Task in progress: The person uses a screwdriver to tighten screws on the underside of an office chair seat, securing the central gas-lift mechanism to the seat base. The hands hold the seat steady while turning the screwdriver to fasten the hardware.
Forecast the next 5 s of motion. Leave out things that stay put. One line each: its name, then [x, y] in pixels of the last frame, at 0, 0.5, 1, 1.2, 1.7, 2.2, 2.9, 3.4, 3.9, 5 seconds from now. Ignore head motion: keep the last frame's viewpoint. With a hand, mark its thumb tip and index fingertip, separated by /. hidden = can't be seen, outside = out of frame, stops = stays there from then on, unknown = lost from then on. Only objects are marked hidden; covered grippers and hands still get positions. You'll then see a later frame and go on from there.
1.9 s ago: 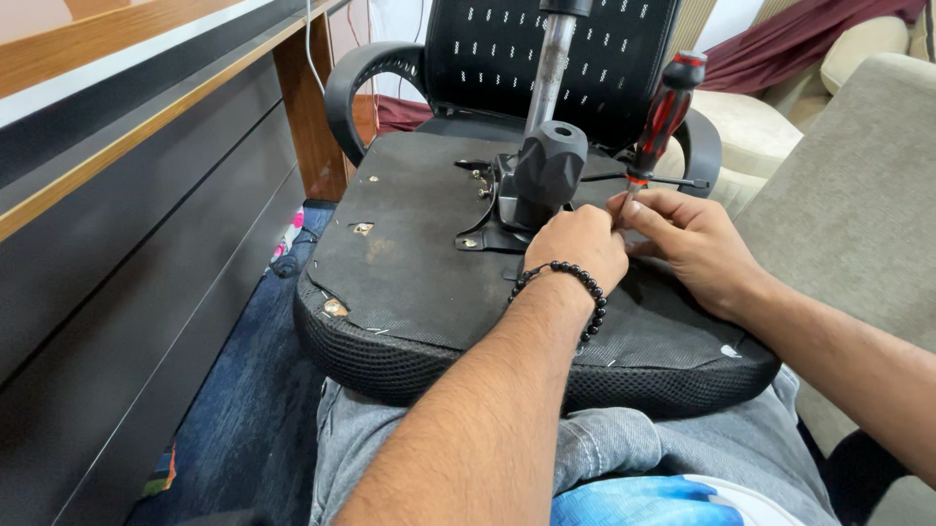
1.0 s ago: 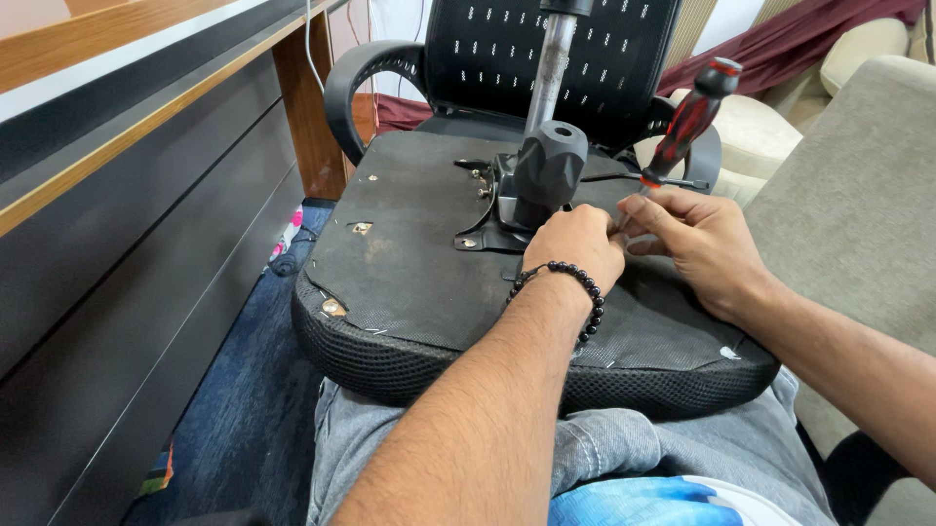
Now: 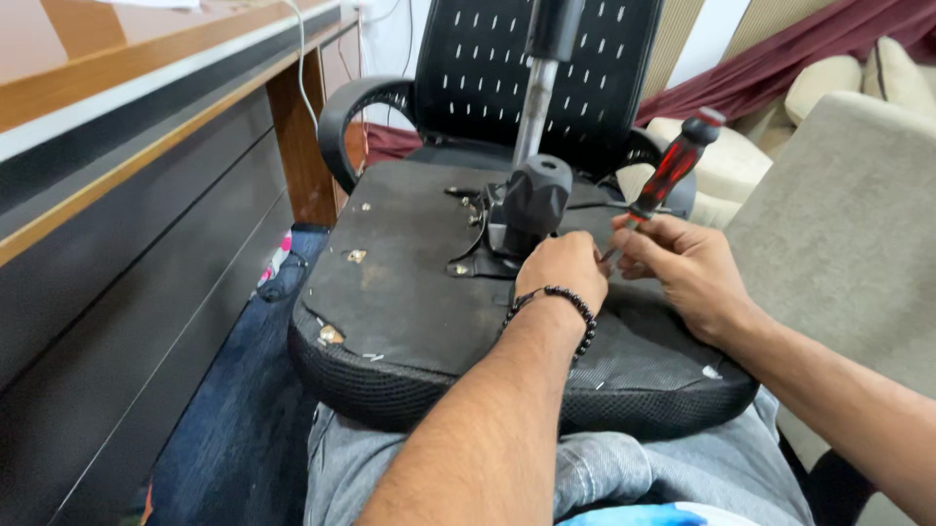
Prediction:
red and black screwdriver: [663, 181] [654, 179] [659, 184] [653, 180] [662, 183] [658, 179] [645, 187] [648, 187] [658, 178] [649, 177]
right hand: [626, 237]/[615, 227] [625, 238]/[617, 228] [629, 237]/[611, 242] [625, 234]/[608, 239] [626, 238]/[615, 242] [626, 237]/[603, 226] [614, 247]/[608, 251] [613, 247]/[587, 243] [614, 236]/[608, 250] [617, 238]/[601, 239]

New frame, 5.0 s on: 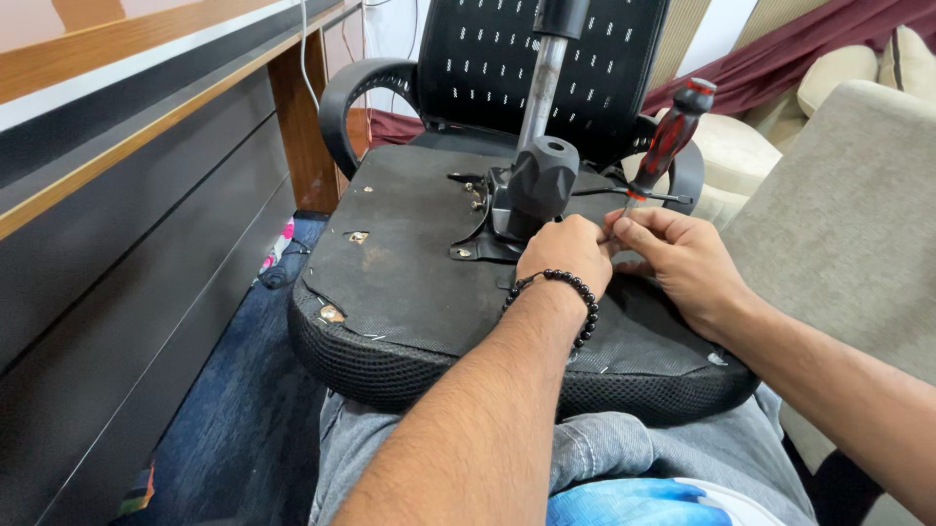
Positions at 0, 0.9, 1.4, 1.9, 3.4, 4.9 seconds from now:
left hand: [619, 242]/[606, 247] [607, 252]/[600, 245] [603, 256]/[598, 244] [601, 253]/[599, 243] [609, 251]/[603, 240] [610, 251]/[604, 249]
right hand: [624, 221]/[607, 223] [620, 219]/[600, 220] [625, 218]/[616, 225] [627, 218]/[619, 219] [628, 216]/[611, 213] [625, 219]/[627, 212]

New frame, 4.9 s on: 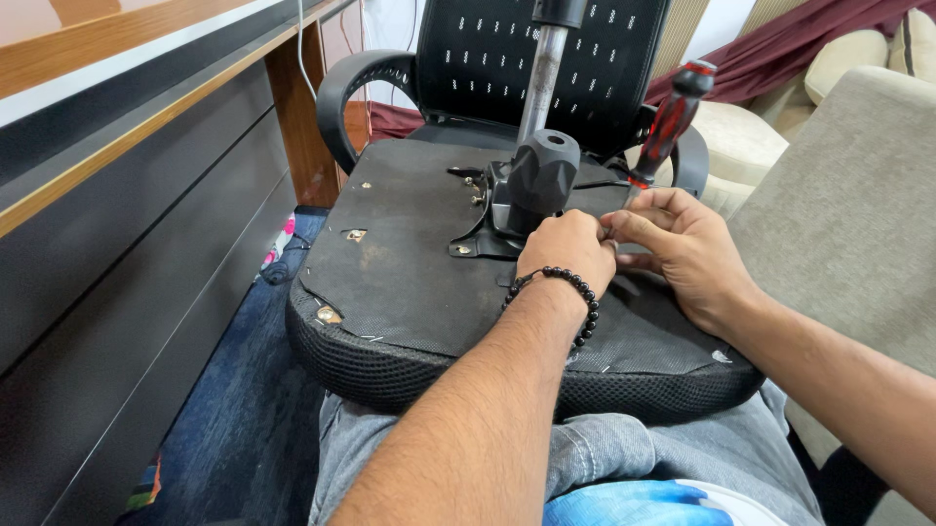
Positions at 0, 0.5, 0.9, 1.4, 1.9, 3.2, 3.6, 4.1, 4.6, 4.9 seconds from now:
red and black screwdriver: [660, 143] [706, 174] [676, 152] [657, 144] [662, 146] [655, 145] [665, 145] [666, 146] [658, 144] [653, 143]
right hand: [628, 213]/[629, 207] [630, 215]/[622, 215] [640, 208]/[615, 209] [632, 212]/[616, 215] [629, 216]/[612, 216] [625, 216]/[607, 217] [625, 213]/[616, 220] [625, 214]/[619, 218] [620, 214]/[609, 216] [618, 213]/[604, 217]

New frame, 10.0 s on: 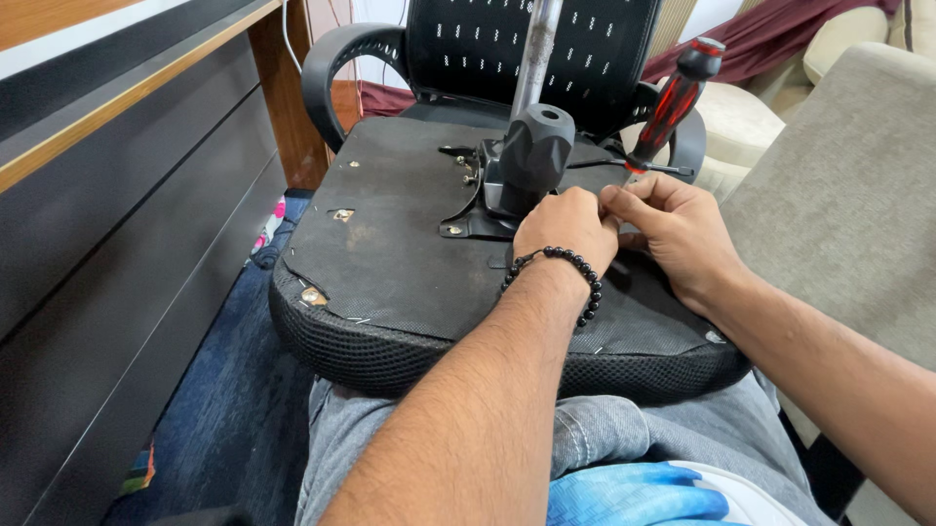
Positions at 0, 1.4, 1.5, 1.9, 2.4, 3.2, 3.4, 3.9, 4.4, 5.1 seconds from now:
red and black screwdriver: [661, 124] [660, 123] [655, 124] [652, 122] [666, 131] [646, 128] [642, 126] [676, 134] [675, 132] [588, 142]
left hand: [617, 216]/[598, 229] [599, 226]/[587, 219] [593, 224]/[587, 220] [602, 226]/[588, 218] [599, 231]/[593, 218] [607, 240]/[597, 226] [621, 238]/[596, 234] [612, 220]/[593, 223] [467, 216]/[449, 208] [460, 232]/[452, 210]
right hand: [614, 191]/[616, 206] [612, 184]/[617, 204] [613, 188]/[608, 206] [616, 186]/[600, 186] [620, 189]/[624, 201] [619, 191]/[603, 191] [614, 191]/[611, 197] [626, 187]/[619, 182] [612, 184]/[623, 167] [521, 176]/[546, 138]

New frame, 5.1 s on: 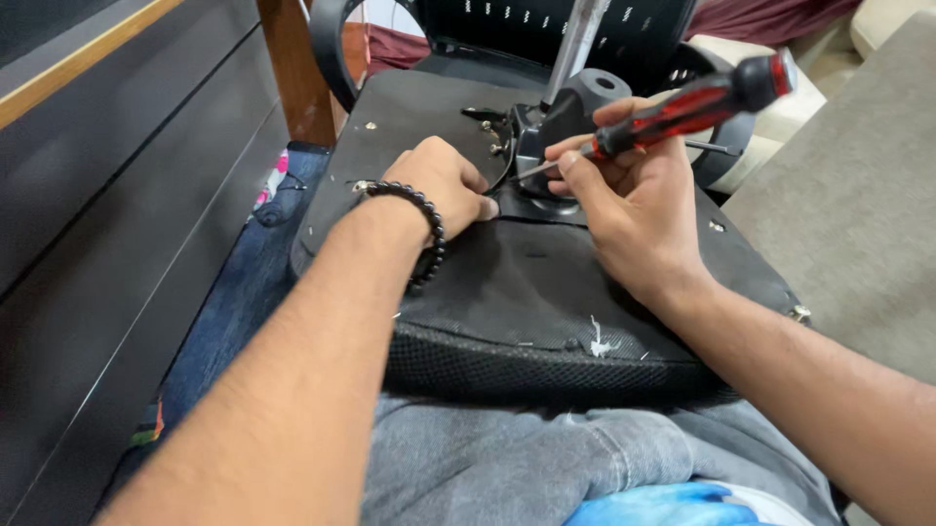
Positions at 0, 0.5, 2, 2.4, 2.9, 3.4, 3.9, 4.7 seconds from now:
red and black screwdriver: [655, 124] [650, 126] [561, 64] [552, 61] [558, 64] [549, 44] [556, 66] [542, 39]
left hand: [491, 214]/[483, 188] [499, 219]/[499, 201] [508, 176]/[492, 173] [506, 174]/[490, 175] [495, 177]/[484, 177] [504, 177]/[488, 178] [509, 185]/[491, 186] [513, 165]/[506, 172]
right hand: [572, 157]/[605, 116] [576, 161]/[614, 118] [525, 126]/[539, 81] [518, 129]/[526, 92] [513, 131]/[525, 97] [512, 86]/[520, 57] outside outside

